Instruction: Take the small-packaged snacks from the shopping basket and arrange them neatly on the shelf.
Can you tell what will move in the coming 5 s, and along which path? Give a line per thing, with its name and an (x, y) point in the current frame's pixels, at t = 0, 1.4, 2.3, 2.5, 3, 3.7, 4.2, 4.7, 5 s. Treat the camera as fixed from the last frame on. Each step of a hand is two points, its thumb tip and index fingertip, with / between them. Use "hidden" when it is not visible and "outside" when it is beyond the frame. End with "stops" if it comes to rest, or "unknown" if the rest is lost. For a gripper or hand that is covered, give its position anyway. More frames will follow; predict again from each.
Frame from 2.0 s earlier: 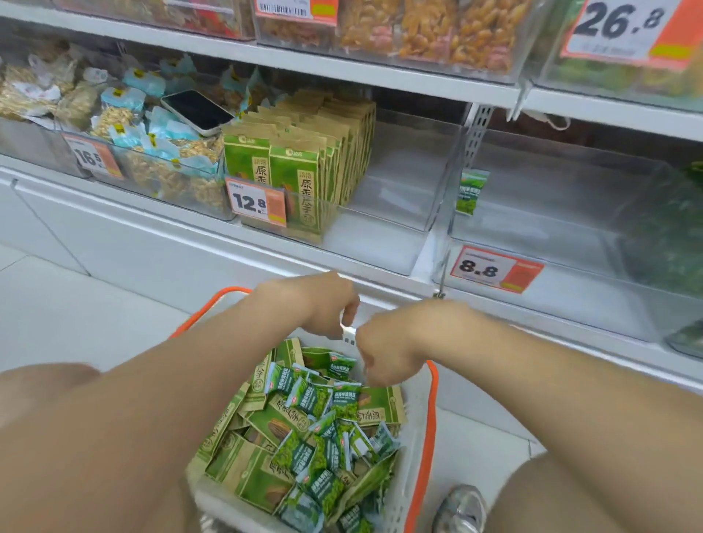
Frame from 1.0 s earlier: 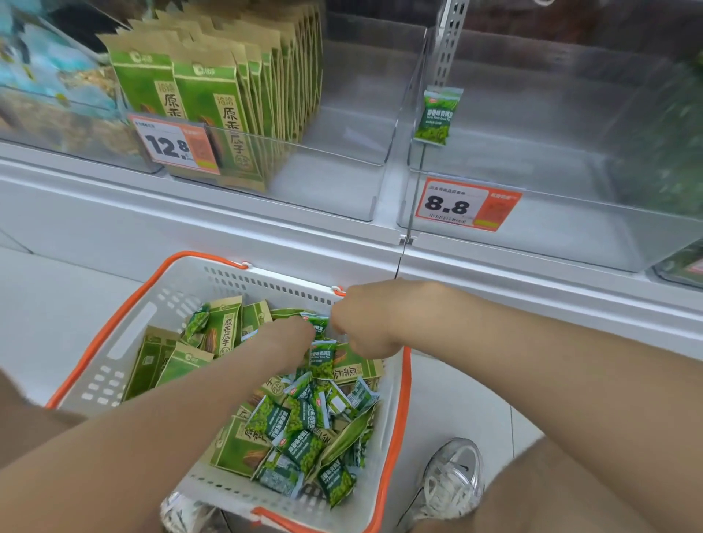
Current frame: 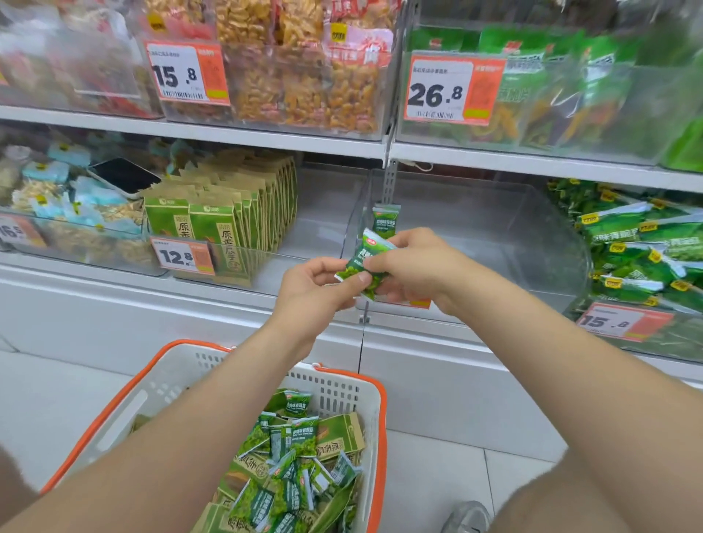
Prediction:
small green pea snack packet: (366, 262) (381, 226) (381, 234) stops
small green pea snack packet: (255, 437) (255, 437) (255, 437) (255, 437) (285, 421) (332, 397) (363, 282) (387, 226) (387, 234)
left hand: (365, 278)/(352, 270) (370, 246)/(347, 232) (353, 244)/(336, 256) (345, 331)/(328, 337) (284, 447)/(317, 420) (333, 405)/(335, 395) (369, 290)/(350, 264) (359, 217)/(359, 212) (368, 231)/(348, 216)
right hand: (366, 264)/(373, 262) (391, 230)/(394, 225) (374, 237)/(375, 240) (386, 318)/(397, 324) (354, 381)/(345, 380) (362, 361)/(356, 356) (365, 276)/(368, 280) (393, 216)/(390, 221) (389, 226)/(396, 225)

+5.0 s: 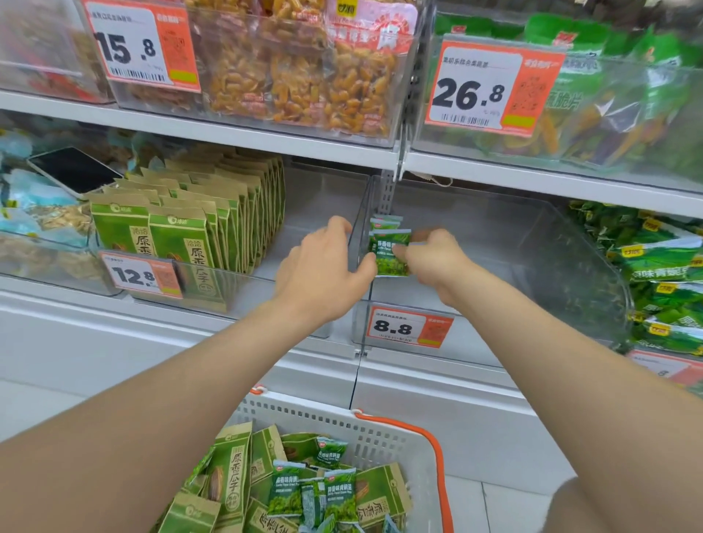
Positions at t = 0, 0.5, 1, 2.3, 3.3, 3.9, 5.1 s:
small green pea snack packet: (389, 252) (384, 255) (378, 257) (377, 263) stops
small green pea snack packet: hidden hidden hidden outside outside (312, 518) (364, 256)
left hand: (371, 254)/(346, 233) (369, 256)/(349, 238) (371, 265)/(350, 238) (329, 303)/(316, 295) (298, 521)/(291, 525) (263, 452)/(276, 446) (352, 248)/(361, 257)
right hand: (393, 245)/(400, 244) (392, 258)/(401, 242) (380, 274)/(374, 259) (394, 248)/(380, 246) outside outside/(306, 495) (373, 247)/(381, 264)

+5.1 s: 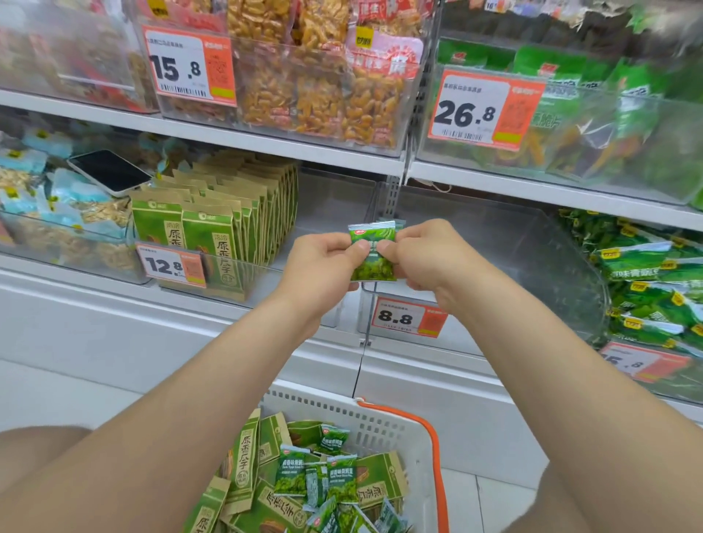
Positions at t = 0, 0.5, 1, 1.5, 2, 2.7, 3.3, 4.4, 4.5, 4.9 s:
small green pea snack packet: (372, 251) (386, 264) stops
small green pea snack packet: (292, 470) (292, 470) (292, 470) (292, 470) (292, 470) (292, 470) hidden (368, 331) (375, 322) (413, 259)
left hand: (361, 244)/(369, 252) (370, 276)/(357, 249) (370, 276)/(355, 249) (370, 275)/(355, 249) (368, 277)/(350, 250) (308, 411)/(299, 425) (287, 475)/(301, 440) (354, 341)/(356, 316) (358, 343)/(360, 310) (345, 290)/(354, 279)
right hand: (380, 244)/(387, 259) (395, 264)/(404, 263) (385, 264)/(398, 257) (380, 260)/(392, 255) (404, 274)/(395, 275) (335, 401)/(343, 397) (331, 427)/(332, 419) (366, 341)/(376, 321) (373, 329)/(379, 319) (415, 258)/(421, 266)

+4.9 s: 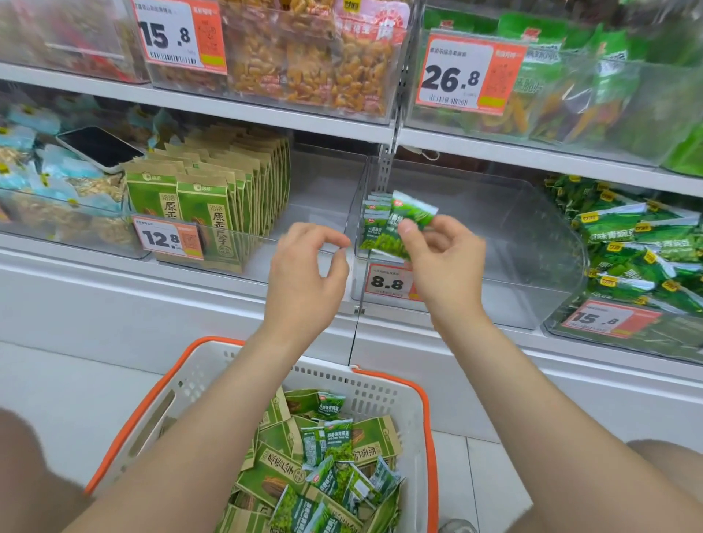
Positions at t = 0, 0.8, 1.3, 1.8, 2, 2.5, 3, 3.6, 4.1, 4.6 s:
small green pea snack packet: (403, 225) (368, 233) (374, 254) stops
small green pea snack packet: (328, 404) (328, 404) (328, 404) (328, 404) (328, 404) (336, 416) (342, 391) (382, 237) (375, 243) (373, 242)
left hand: (338, 253)/(347, 243) (359, 242)/(341, 233) (319, 262)/(322, 255) (301, 391)/(308, 391) (288, 427)/(308, 408) (313, 417)/(323, 409) (328, 370)/(328, 383) (315, 240)/(318, 263) (340, 273)/(341, 230) (346, 266)/(341, 232)
right hand: (405, 222)/(410, 230) (380, 236)/(399, 208) (395, 231)/(387, 237) (319, 352)/(320, 350) (358, 406)/(361, 414) (363, 414)/(359, 418) (335, 398)/(344, 384) (372, 238)/(381, 228) (369, 254)/(396, 244) (374, 243)/(390, 237)

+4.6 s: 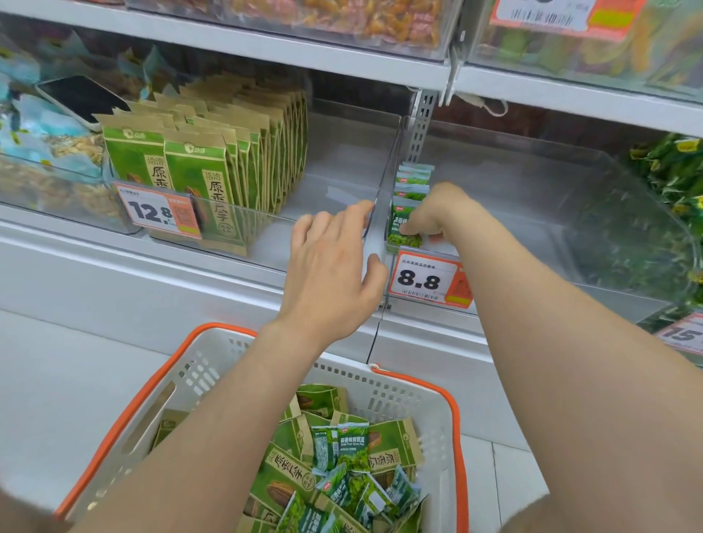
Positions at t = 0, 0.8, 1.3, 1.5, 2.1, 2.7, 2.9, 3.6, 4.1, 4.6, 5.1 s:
small green pea snack packet: (404, 223) (404, 221) (418, 228) stops
small green pea snack packet: (334, 482) (334, 482) (334, 482) (334, 482) (341, 456) (349, 427) (351, 392) (430, 204) (408, 224) (405, 223) (416, 228)
left hand: (372, 254)/(367, 211) (372, 262)/(365, 210) (340, 286)/(344, 264) (352, 360)/(356, 349) (330, 475)/(338, 464) (347, 401)/(353, 403) (347, 367)/(350, 370) (348, 232)/(346, 245) (374, 248)/(368, 211) (374, 253)/(370, 209) (360, 264)/(359, 243)
right hand: (405, 225)/(425, 218) (402, 237)/(418, 224) (439, 174)/(439, 200) (353, 317)/(375, 324) (382, 444)/(361, 420) (351, 455)/(377, 436) (351, 425)/(364, 415) (422, 215)/(424, 224) (403, 223)/(432, 217) (410, 231)/(431, 221) (451, 204)/(446, 223)

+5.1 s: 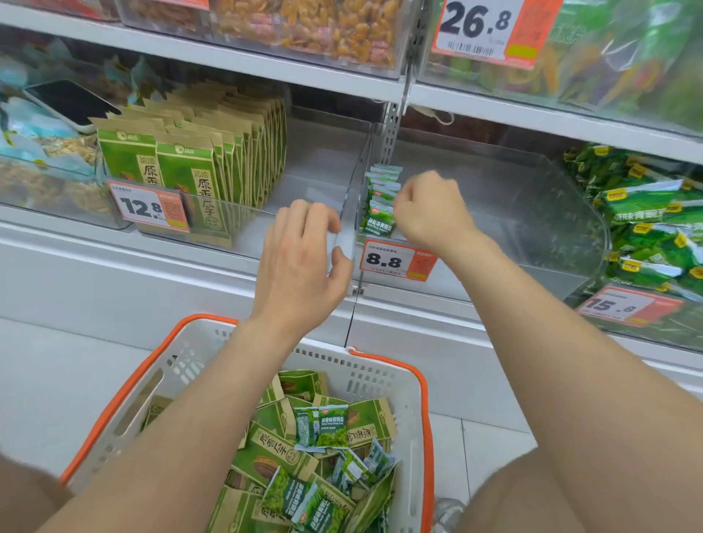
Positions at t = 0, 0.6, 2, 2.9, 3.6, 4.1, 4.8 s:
small green pea snack packet: (285, 492) (285, 492) (372, 269) (375, 219) (383, 223) stops
small green pea snack packet: (320, 511) (320, 511) (320, 511) (320, 511) (320, 511) (320, 511) (325, 493)
left hand: (334, 249)/(332, 231) (300, 468)/(296, 462) (388, 302)/(356, 273) (339, 264)/(350, 216) (333, 267)/(339, 249) (353, 435)/(344, 435) (311, 484)/(325, 473)
right hand: (411, 199)/(408, 215) (372, 426)/(361, 417) (368, 275)/(390, 276) (376, 230)/(399, 211) (401, 184)/(409, 201) (356, 422)/(360, 417) (348, 426)/(353, 429)

